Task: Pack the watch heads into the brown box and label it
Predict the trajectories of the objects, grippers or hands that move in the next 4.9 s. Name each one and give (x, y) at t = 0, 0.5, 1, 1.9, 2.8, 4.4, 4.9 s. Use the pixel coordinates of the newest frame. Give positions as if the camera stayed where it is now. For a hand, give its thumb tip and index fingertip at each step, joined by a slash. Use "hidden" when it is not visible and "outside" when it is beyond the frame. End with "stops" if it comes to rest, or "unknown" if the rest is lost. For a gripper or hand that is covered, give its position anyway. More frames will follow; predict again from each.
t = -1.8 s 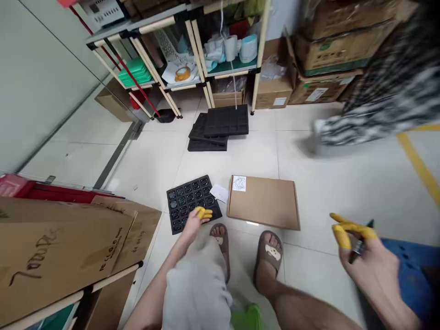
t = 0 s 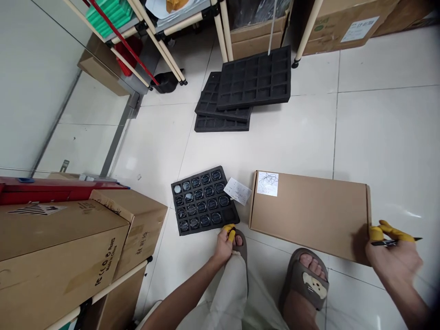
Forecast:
black marker pen: (395, 241) (345, 211) (323, 202) (307, 194) (308, 195) (319, 199) (319, 199)
black marker cap: (268, 228) (278, 225) stops
right hand: (374, 230)/(376, 224) (343, 202)/(330, 199) (305, 195)/(305, 194) (292, 189)/(291, 189) (291, 192)/(290, 193) (303, 192)/(302, 191) (304, 195)/(303, 194)

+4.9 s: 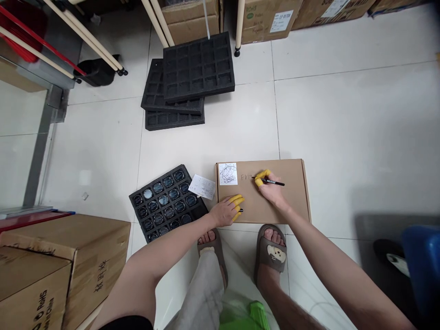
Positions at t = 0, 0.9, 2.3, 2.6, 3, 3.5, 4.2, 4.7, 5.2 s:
black marker pen: (269, 181) (260, 189) (259, 194) stops
black marker cap: (241, 210) (243, 218) stops
right hand: (258, 179)/(257, 178) (247, 186)/(247, 186) (249, 189)/(247, 189) (246, 188)/(245, 187) (246, 187)/(244, 186) (247, 188)/(244, 187) (247, 188)/(245, 186) (246, 190)/(244, 190) (248, 189)/(247, 190)

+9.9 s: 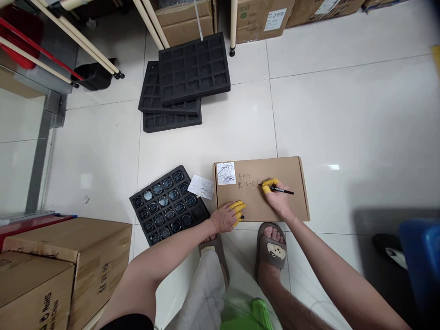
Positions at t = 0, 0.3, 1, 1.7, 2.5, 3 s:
black marker pen: (278, 189) (290, 186) (266, 213) (256, 219) (198, 177) (198, 177)
black marker cap: (242, 216) (242, 217) (233, 208) (238, 219) (195, 169) (195, 169)
left hand: (236, 222)/(240, 215) (239, 221)/(242, 215) (236, 212)/(240, 208) (239, 223)/(242, 226) (211, 199)/(210, 197) unknown
right hand: (264, 186)/(263, 185) (279, 177)/(277, 177) (253, 208)/(246, 204) (246, 212)/(238, 214) (317, 179)/(312, 180) (302, 189)/(293, 193)

